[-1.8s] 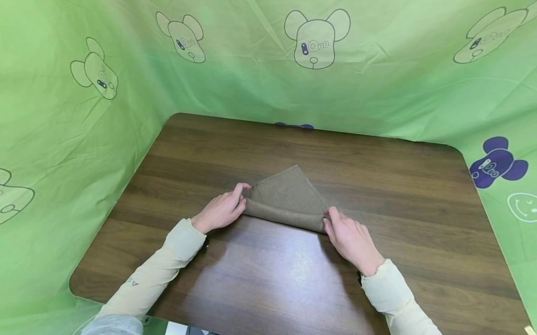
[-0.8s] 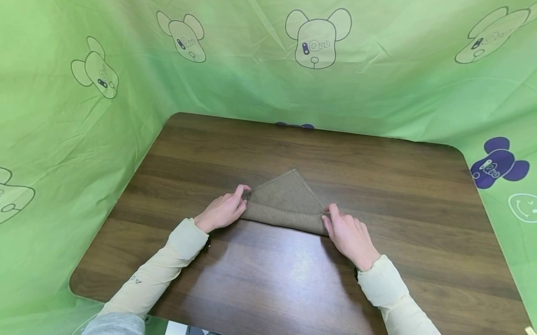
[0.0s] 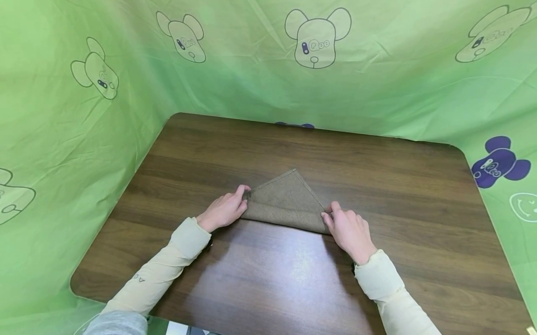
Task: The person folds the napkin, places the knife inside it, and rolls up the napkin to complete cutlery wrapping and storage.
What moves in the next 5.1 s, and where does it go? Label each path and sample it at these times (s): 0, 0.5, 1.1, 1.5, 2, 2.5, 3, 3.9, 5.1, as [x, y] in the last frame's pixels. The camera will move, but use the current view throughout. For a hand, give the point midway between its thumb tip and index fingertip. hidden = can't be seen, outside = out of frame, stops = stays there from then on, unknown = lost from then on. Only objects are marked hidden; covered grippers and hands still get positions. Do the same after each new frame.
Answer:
left hand: [252, 196] [252, 197] [253, 208] [253, 216] [250, 215] [249, 212] [249, 210] [251, 202] [252, 196]
right hand: [333, 215] [334, 215] [330, 219] [330, 230] [332, 228] [332, 228] [334, 225] [336, 222] [334, 213]

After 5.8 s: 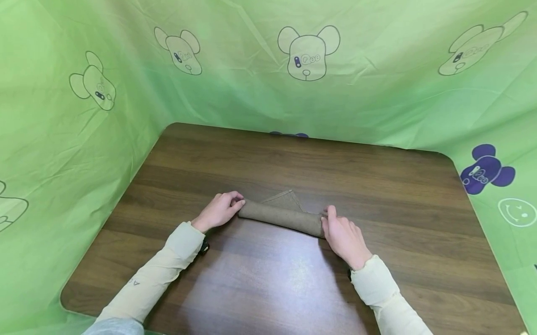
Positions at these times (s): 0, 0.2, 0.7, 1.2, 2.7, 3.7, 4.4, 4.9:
left hand: [249, 202] [249, 201] [250, 210] [248, 216] [249, 200] [253, 195] [254, 197] unknown
right hand: [331, 217] [332, 217] [328, 229] [330, 234] [331, 220] [335, 212] [337, 210] unknown

